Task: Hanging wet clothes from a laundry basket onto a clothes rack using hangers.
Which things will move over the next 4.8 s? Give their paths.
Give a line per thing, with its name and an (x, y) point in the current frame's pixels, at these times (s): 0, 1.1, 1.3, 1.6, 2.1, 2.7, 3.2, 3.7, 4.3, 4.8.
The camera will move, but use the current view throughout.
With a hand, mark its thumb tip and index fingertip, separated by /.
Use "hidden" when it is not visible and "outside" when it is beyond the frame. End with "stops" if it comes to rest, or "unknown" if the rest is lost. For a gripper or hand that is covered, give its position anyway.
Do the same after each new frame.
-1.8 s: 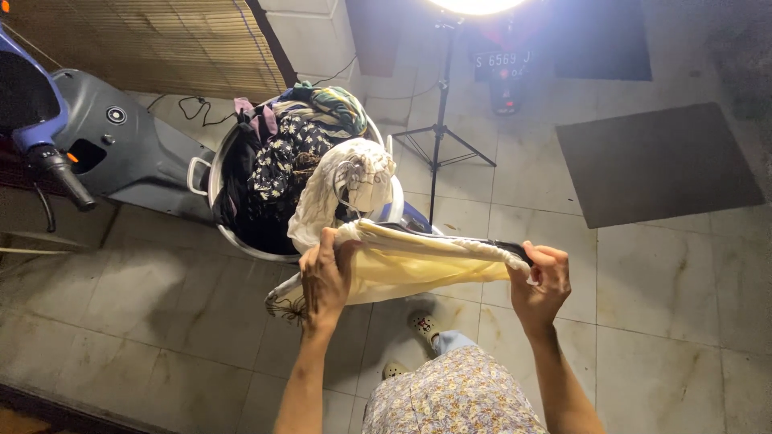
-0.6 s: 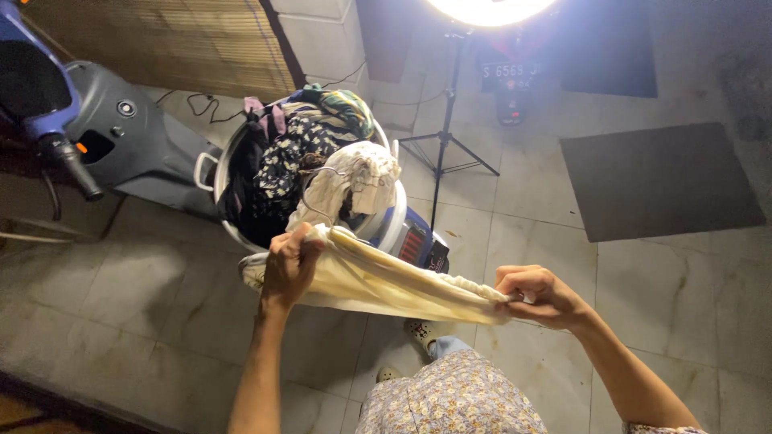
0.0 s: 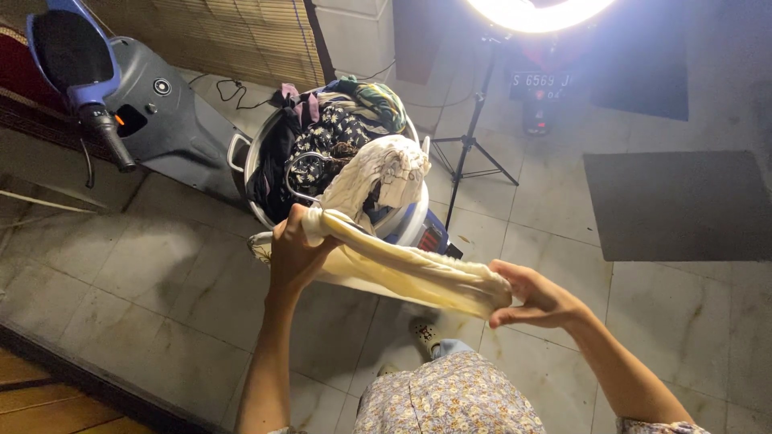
cream shirt with line drawing: (392, 268) (377, 268) (378, 272) (380, 274) (380, 274) (402, 272) (402, 260) (393, 272) (349, 260) (379, 276)
black hanger with metal hook: (321, 207) (382, 241) (389, 242) (395, 248) (399, 256) (473, 262) (494, 224) (453, 265) (377, 267) (376, 289)
white garment with brown patterned trim: (380, 175) (380, 175) (380, 175) (380, 175) (380, 175) (380, 175) (380, 175) (380, 175) (380, 175) (416, 171)
left hand: (350, 234)/(319, 220) (355, 251)/(323, 233) (365, 258)/(341, 231) (372, 264)/(347, 233) (370, 265)/(360, 251) (320, 259)/(311, 249) (277, 263)/(279, 264) (309, 255)/(295, 233) (415, 276)/(384, 273) (407, 293)/(376, 293)
right hand: (496, 323)/(475, 284) (490, 314)/(487, 296) (492, 316)/(488, 306) (485, 315)/(476, 307) (456, 285)/(449, 258) (488, 290)/(489, 290) (507, 271)/(504, 276) (470, 289)/(469, 283) (436, 279)/(420, 272) (444, 188)/(458, 142)

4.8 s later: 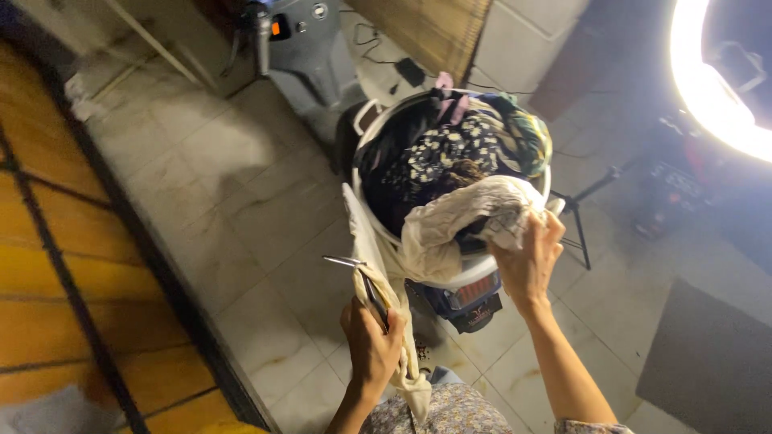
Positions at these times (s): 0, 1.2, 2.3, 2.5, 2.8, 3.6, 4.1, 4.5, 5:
cream shirt with line drawing: (380, 283) (250, 295) (206, 223) (206, 217) (217, 220) (199, 194) (196, 200) (206, 203) (221, 211)
black hanger with metal hook: (372, 293) (195, 320) (170, 207) (171, 202) (166, 203) (116, 145) (117, 163) (132, 163) (152, 179)
white garment with brown patterned trim: (470, 217) (321, 283) (310, 259) (294, 250) (284, 246) (314, 216) (289, 199) (291, 201) (286, 194)
left hand: (395, 314)/(369, 297) (278, 320)/(269, 318) (284, 223)/(263, 242) (273, 232)/(249, 242) (250, 238)/(224, 245) (207, 219)/(175, 209) (190, 227)/(172, 218) (190, 222)/(175, 213) (210, 239)/(196, 227)
right hand: (488, 242)/(529, 210) (351, 257)/(342, 231) (305, 253)/(314, 242) (292, 256)/(289, 235) (290, 259)/(279, 233) (355, 222)/(340, 223) (336, 200)/(320, 201) (336, 204)/(322, 204) (335, 209)/(320, 205)

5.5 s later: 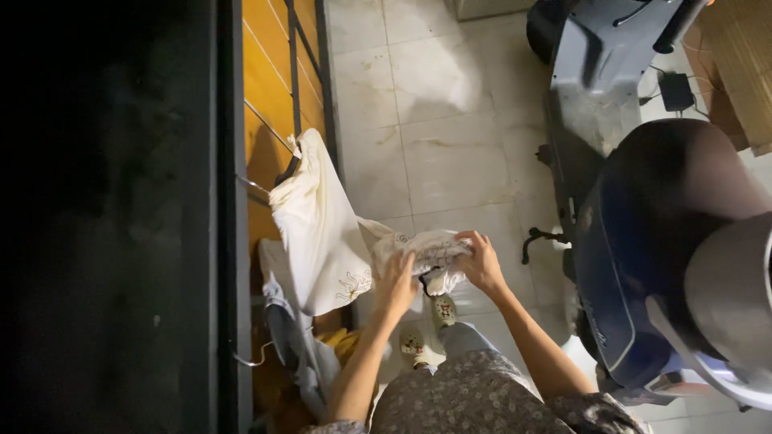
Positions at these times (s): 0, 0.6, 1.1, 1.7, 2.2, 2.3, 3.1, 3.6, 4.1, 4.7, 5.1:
white garment with brown patterned trim: (425, 256) (434, 283) (450, 269) (461, 274) (462, 262) (458, 256) (468, 266) (453, 263) (458, 283) (454, 261) (465, 260)
left hand: (416, 276)/(412, 245) (430, 292)/(426, 261) (430, 275)/(411, 241) (405, 273)/(403, 258) (469, 265)/(459, 240) (462, 263)/(446, 237) (441, 302)/(436, 272) (448, 278)/(443, 243) (450, 304)/(463, 273) (403, 244)/(399, 221) (429, 274)/(410, 226)
right hand: (458, 259)/(460, 238) (449, 278)/(456, 257) (490, 261)/(486, 258) (510, 262)/(514, 245) (493, 255)/(491, 244) (506, 250)/(501, 239) (517, 244)/(518, 236) (470, 252)/(468, 244) (447, 285)/(467, 239) (519, 284)/(527, 275) (542, 267)/(526, 264)

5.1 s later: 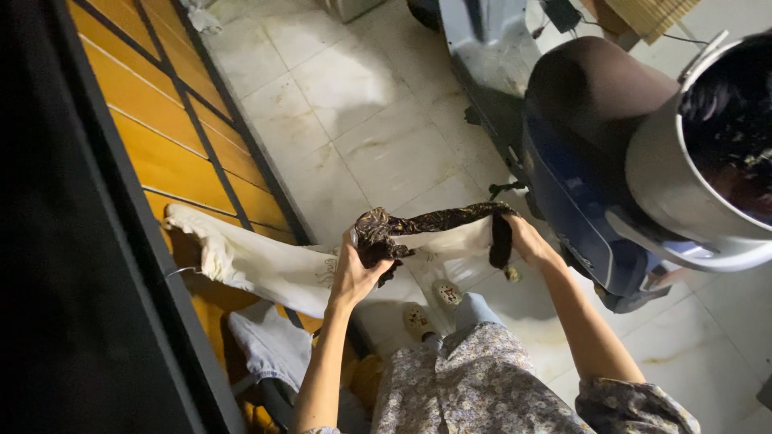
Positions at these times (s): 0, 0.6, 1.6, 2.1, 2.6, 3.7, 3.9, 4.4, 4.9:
white garment with brown patterned trim: (428, 235) (413, 236) (391, 260) (377, 255) (369, 253) (374, 227) (374, 223) (370, 222) (364, 221)
left hand: (392, 259)/(359, 223) (391, 262)/(369, 243) (387, 284)/(378, 266) (388, 279)/(387, 267) (384, 290)/(366, 275) (392, 303)/(370, 293) (392, 302)/(370, 291) (393, 305)/(369, 296) (385, 316)/(365, 315)
right hand: (507, 214)/(494, 218) (470, 236)/(461, 194) (416, 269)/(410, 242) (401, 275)/(394, 262) (398, 269)/(396, 261) (398, 248)/(393, 239) (397, 241)/(390, 232) (391, 240)/(385, 232) (385, 246)/(378, 243)

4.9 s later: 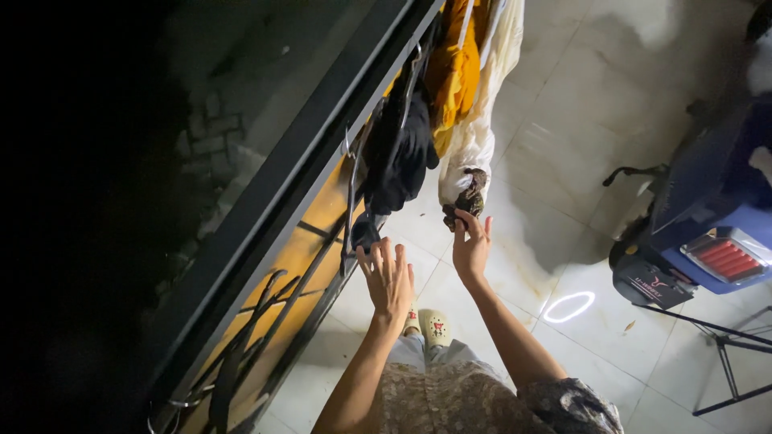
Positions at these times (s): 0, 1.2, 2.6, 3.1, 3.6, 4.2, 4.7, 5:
white garment with brown patterned trim: (466, 187) (453, 180) (457, 187) (473, 211) (480, 231) (477, 217) (486, 216) (480, 239)
dark grey hanger with metal hook: (235, 356) (223, 363) (291, 353) (347, 319) (387, 295) (425, 231) (487, 212) (514, 196)
left hand: (409, 265)/(398, 248) (305, 296)/(284, 282) (379, 285)/(369, 257) (414, 266)/(410, 242) (440, 243)/(444, 225) (476, 243)/(487, 235) (481, 256)/(482, 212) (482, 252)/(489, 218)
right hand: (460, 220)/(457, 213) (453, 210)/(448, 204) (460, 220)/(453, 214) (475, 239)/(469, 234) (492, 249)/(489, 237) (497, 241)/(502, 234) (510, 231)/(512, 228) (505, 236)/(504, 232)

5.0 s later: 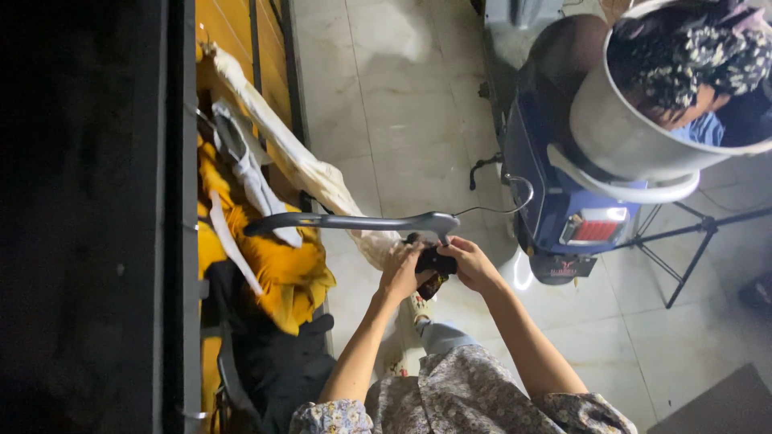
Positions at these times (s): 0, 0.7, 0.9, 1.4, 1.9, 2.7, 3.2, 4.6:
white garment with brown patterned trim: (422, 259) (421, 245) (423, 247) (406, 241) (406, 244) (403, 238) (409, 241) (407, 251)
dark grey hanger with metal hook: (432, 223) (493, 189) (540, 218) (496, 202) (510, 227) (482, 226) (492, 234) (435, 237)
left hand: (430, 270)/(421, 237) (369, 257)/(373, 223) (369, 240)/(363, 228) (351, 218)/(349, 206) (358, 214)/(367, 206) (351, 223)/(348, 209) (357, 273)/(347, 214) (322, 244)/(338, 223)
right hand: (442, 247)/(439, 243) (477, 231)/(474, 235) (477, 236)/(474, 242) (497, 246)/(497, 245) (501, 262)/(503, 264) (501, 246)/(502, 244) (495, 240)/(498, 239) (498, 243)/(498, 234)

